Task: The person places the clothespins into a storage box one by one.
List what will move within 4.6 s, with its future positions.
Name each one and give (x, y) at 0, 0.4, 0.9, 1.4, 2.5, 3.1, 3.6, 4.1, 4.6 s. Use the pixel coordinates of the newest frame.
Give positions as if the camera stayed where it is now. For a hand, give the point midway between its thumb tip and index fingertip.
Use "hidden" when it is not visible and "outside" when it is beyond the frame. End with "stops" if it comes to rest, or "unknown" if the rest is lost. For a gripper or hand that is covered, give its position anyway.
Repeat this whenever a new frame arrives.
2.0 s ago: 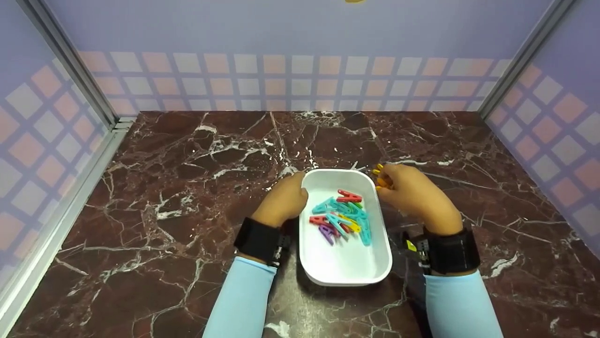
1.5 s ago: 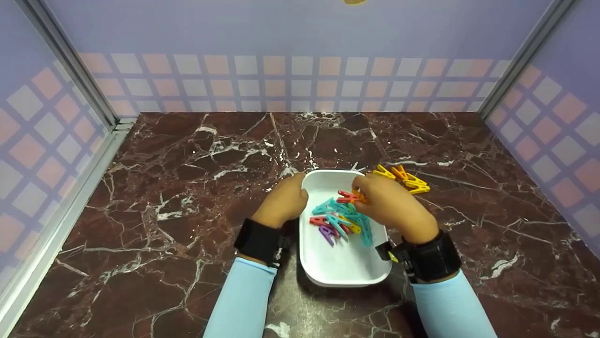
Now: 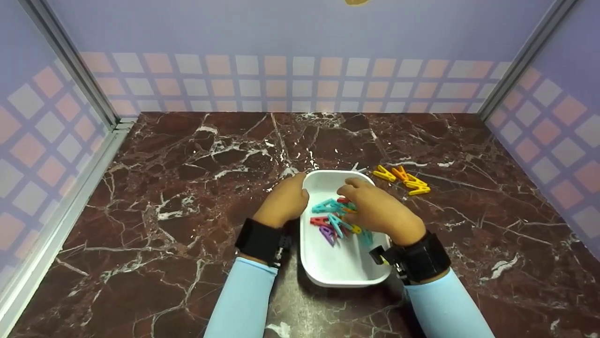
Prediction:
yellow clothespin: (419, 191) (419, 191) hidden hidden hidden (401, 196) (389, 191) (386, 187) (375, 191)
right hand: (337, 203) (355, 182) (396, 181) (398, 191) (396, 202) (396, 202) (383, 193) (378, 188) (367, 191)

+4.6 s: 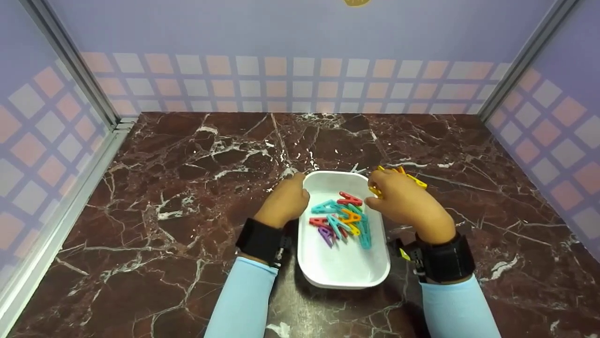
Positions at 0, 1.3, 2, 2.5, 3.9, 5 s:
yellow clothespin: (375, 192) (347, 209) (358, 228) stops
yellow clothespin: (418, 182) (418, 182) (418, 182) hidden (403, 191) (393, 188)
right hand: (367, 192) (338, 207) (342, 200) (373, 178) (395, 189) (388, 189)

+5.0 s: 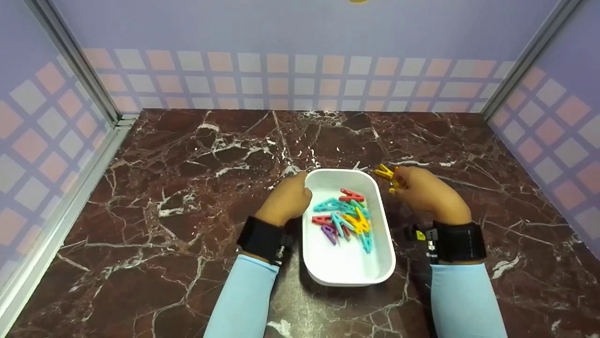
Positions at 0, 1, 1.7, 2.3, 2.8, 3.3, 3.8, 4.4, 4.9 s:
yellow clothespin: (395, 187) (357, 195) (344, 207) (354, 220) stops
gray clothespin: (359, 166) (359, 166) (359, 166) (359, 166) (359, 166) (359, 166) (359, 166) (360, 167) (370, 171)
right hand: (390, 187) (349, 192) (338, 207) (337, 200) (344, 188) (377, 172) (374, 165) (351, 170) (367, 171)

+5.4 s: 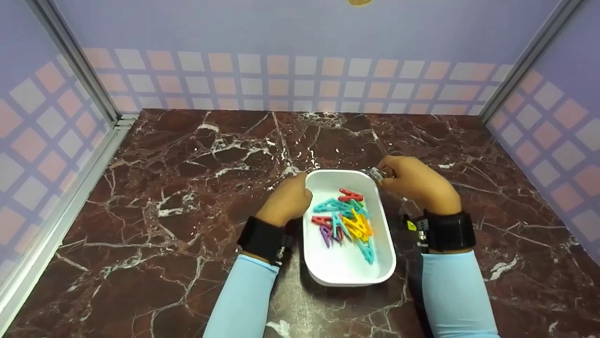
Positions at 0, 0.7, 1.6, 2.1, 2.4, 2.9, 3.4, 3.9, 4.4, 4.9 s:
gray clothespin: (376, 175) (363, 187) (349, 196) (348, 199) (346, 203) (348, 214) stops
yellow clothespin: (387, 175) (387, 175) (387, 175) (387, 175) (387, 175) (387, 175) (387, 175) (387, 175) (383, 178) (384, 187)
right hand: (376, 174) (361, 188) (344, 200) (343, 201) (341, 203) (340, 200) (346, 185) (381, 171) (378, 175) (373, 185)

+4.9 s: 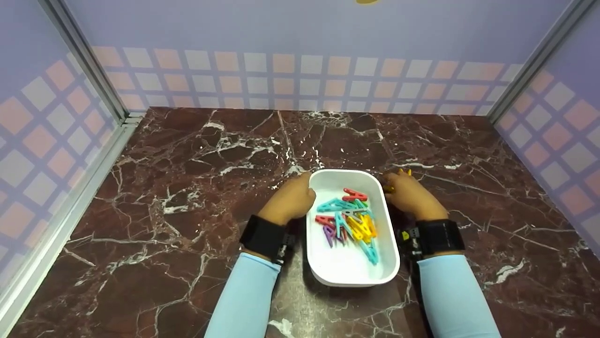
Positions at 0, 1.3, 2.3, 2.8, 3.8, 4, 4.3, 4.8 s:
yellow clothespin: (388, 188) (390, 180) (367, 186) (351, 200) (349, 211) (354, 214) stops
right hand: (377, 185) (385, 182) (357, 186) (346, 202) (343, 206) (343, 204) (343, 199) (380, 173)

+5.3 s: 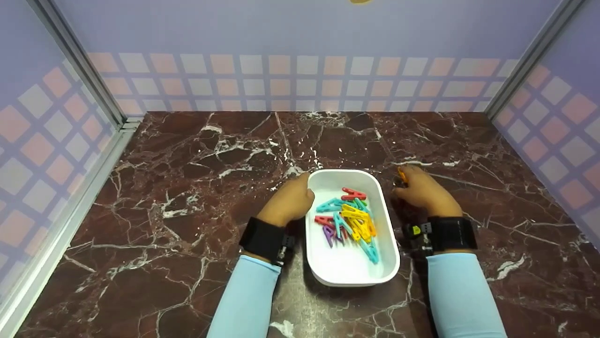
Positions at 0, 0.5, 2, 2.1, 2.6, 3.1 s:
orange clothespin: (402, 176) hidden hidden hidden (395, 183) (371, 184)
right hand: (394, 175) (388, 188) (392, 192) (391, 191) (392, 185) (368, 183)

